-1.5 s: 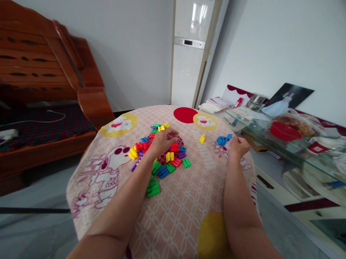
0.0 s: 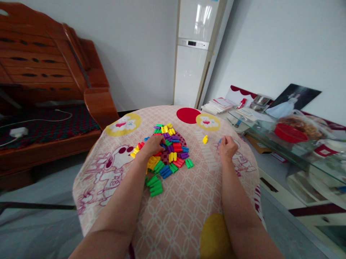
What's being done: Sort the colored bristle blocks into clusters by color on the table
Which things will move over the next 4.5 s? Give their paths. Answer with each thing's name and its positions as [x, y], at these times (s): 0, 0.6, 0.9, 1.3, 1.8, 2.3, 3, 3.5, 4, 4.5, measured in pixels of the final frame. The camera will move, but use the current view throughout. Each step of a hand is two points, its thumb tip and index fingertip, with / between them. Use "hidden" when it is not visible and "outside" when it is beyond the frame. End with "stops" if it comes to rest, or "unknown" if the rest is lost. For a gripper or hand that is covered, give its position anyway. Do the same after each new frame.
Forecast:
blue bristle block: [163, 146] [174, 145] [182, 145] [203, 144] [229, 144] [226, 144] hidden hidden hidden hidden
blue bristle block: [146, 140] [146, 140] [146, 140] [146, 140] [146, 140] [146, 140] [148, 139] [148, 139] [160, 130] [188, 143]
left hand: [162, 149]/[164, 144] [169, 141]/[172, 138] [180, 148]/[183, 144] [178, 151]/[181, 148] [176, 147]/[178, 144] [171, 143]/[173, 140] [153, 136]/[154, 133] [147, 141]/[148, 138] [160, 133]/[159, 129] [187, 144]/[185, 143]
right hand: [224, 138]/[221, 140] [198, 141]/[197, 142] [185, 145]/[184, 146] [188, 143]/[187, 146] [234, 142]/[232, 141] [231, 140]/[227, 141] [197, 141]/[196, 145] [196, 142]/[197, 147] [194, 142]/[194, 147] [190, 142]/[189, 143]

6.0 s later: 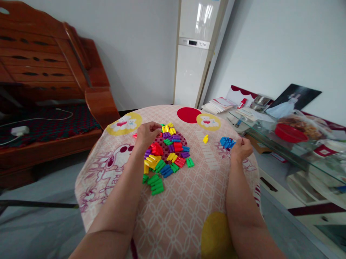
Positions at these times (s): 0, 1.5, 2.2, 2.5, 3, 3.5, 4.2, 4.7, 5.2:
blue bristle block: hidden [188, 142] [223, 140] [221, 141] [223, 141] [223, 141] hidden hidden hidden
blue bristle block: [186, 149] [186, 149] [186, 149] [186, 149] [187, 147] [189, 145] [223, 144] [222, 142] hidden
left hand: [163, 131]/[163, 129] [185, 142]/[188, 142] [179, 138]/[181, 138] [169, 135]/[172, 134] [184, 149]/[190, 149] [186, 148]/[189, 146] [179, 138]/[182, 135] [153, 131]/[154, 127] [149, 152]/[152, 141]
right hand: [239, 140]/[237, 140] [189, 145]/[187, 142] [223, 141]/[222, 141] [220, 143]/[220, 142] [204, 142]/[203, 144] [191, 147]/[190, 148] [225, 146]/[222, 144] [225, 142]/[222, 140] [195, 148]/[193, 148]

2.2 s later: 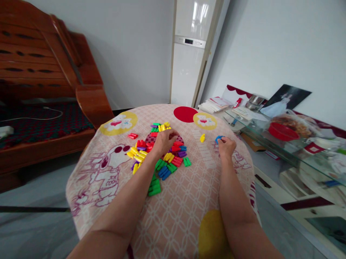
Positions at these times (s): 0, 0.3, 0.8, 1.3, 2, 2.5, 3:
blue bristle block: [183, 148] [183, 148] [184, 146] [186, 145] [219, 142] [219, 141] hidden
left hand: [175, 138]/[178, 137] [166, 134]/[168, 133] [180, 148]/[186, 148] [183, 148]/[186, 146] [176, 137]/[178, 134] [149, 130]/[150, 127] [145, 152]/[148, 140]
right hand: [219, 140]/[218, 140] [217, 142]/[217, 141] [200, 141]/[200, 143] [188, 146]/[187, 147] [222, 145]/[218, 143] [221, 141]/[219, 139] [192, 147]/[190, 147]

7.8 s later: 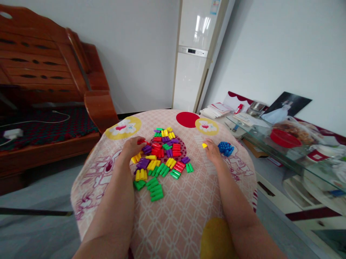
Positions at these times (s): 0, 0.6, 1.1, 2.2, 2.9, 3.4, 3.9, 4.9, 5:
yellow bristle block: [205, 145] [200, 140] stops
yellow bristle block: hidden hidden hidden [173, 139] [182, 148] [190, 156] [208, 135] [204, 141] [204, 141]
left hand: [145, 143]/[144, 141] [145, 144]/[145, 141] [153, 139]/[153, 134] [171, 139]/[173, 136] [161, 139]/[161, 135] [159, 138]/[159, 136] [158, 140]/[158, 136] [165, 142]/[166, 140] [168, 147]/[167, 146]
right hand: [208, 148]/[202, 142] [200, 141]/[201, 139] [206, 137]/[208, 135] [204, 134]/[201, 134] [180, 149]/[182, 150] [190, 156]/[188, 156] [210, 136]/[210, 135] [208, 135]/[206, 136] [206, 135]/[204, 135]

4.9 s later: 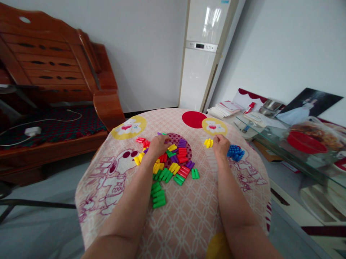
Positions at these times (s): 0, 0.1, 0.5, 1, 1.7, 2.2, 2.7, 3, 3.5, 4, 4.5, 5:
yellow bristle block: [172, 147] [173, 147] [178, 146] [185, 145] [184, 146] [186, 148] [190, 144] [216, 139] [213, 144] [212, 146] hidden hidden
yellow bristle block: hidden [155, 142] [155, 142] [155, 142] [155, 142] [155, 142] [155, 142] [156, 142] [157, 141] [158, 141] [183, 144] [189, 146]
left hand: [169, 144]/[171, 141] [173, 149]/[172, 148] [178, 150]/[179, 144] [184, 148]/[188, 143] [180, 148]/[185, 144] [174, 143]/[178, 140] [174, 142]/[176, 139] [173, 141]/[175, 138] [165, 138]/[167, 136] [157, 143]/[159, 138] [182, 147]/[184, 137] [187, 150]/[194, 138]
right hand: [216, 137]/[213, 137] [214, 137]/[211, 137] [194, 140]/[192, 140] [184, 144]/[185, 145] [183, 150]/[181, 147] [200, 142]/[198, 142] [189, 148]/[189, 146] [212, 140]/[214, 139] [211, 146]/[213, 144] [212, 140]/[215, 136] [196, 139]/[195, 138] [187, 147]/[187, 145]

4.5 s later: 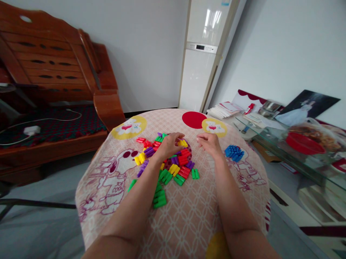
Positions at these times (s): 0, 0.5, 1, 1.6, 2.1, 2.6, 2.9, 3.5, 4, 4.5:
yellow bristle block: [183, 144] [189, 146] [208, 144] [207, 145] hidden hidden hidden hidden hidden hidden
yellow bristle block: [138, 160] [138, 160] [138, 160] [138, 160] [142, 158] [155, 141] [172, 145] [183, 147] [203, 142] [203, 143]
yellow bristle block: [142, 158] [142, 158] [142, 158] [142, 158] [142, 158] [142, 158] [142, 158] [142, 158] [142, 158] [149, 155]
left hand: [182, 147]/[185, 137] [187, 150]/[194, 139] [183, 147]/[189, 140] [148, 144]/[149, 139] [148, 156]/[149, 149] [155, 146]/[154, 142] [169, 147]/[171, 143] [177, 148]/[182, 141] [161, 141]/[162, 136] [149, 157]/[150, 153]
right hand: [197, 139]/[195, 138] [188, 147]/[188, 145] [207, 144]/[208, 145] [207, 139]/[208, 140] [205, 138]/[205, 141] [199, 139]/[199, 142] [181, 144]/[179, 142] [184, 144]/[185, 146] [203, 141]/[205, 142] [203, 140]/[205, 141]

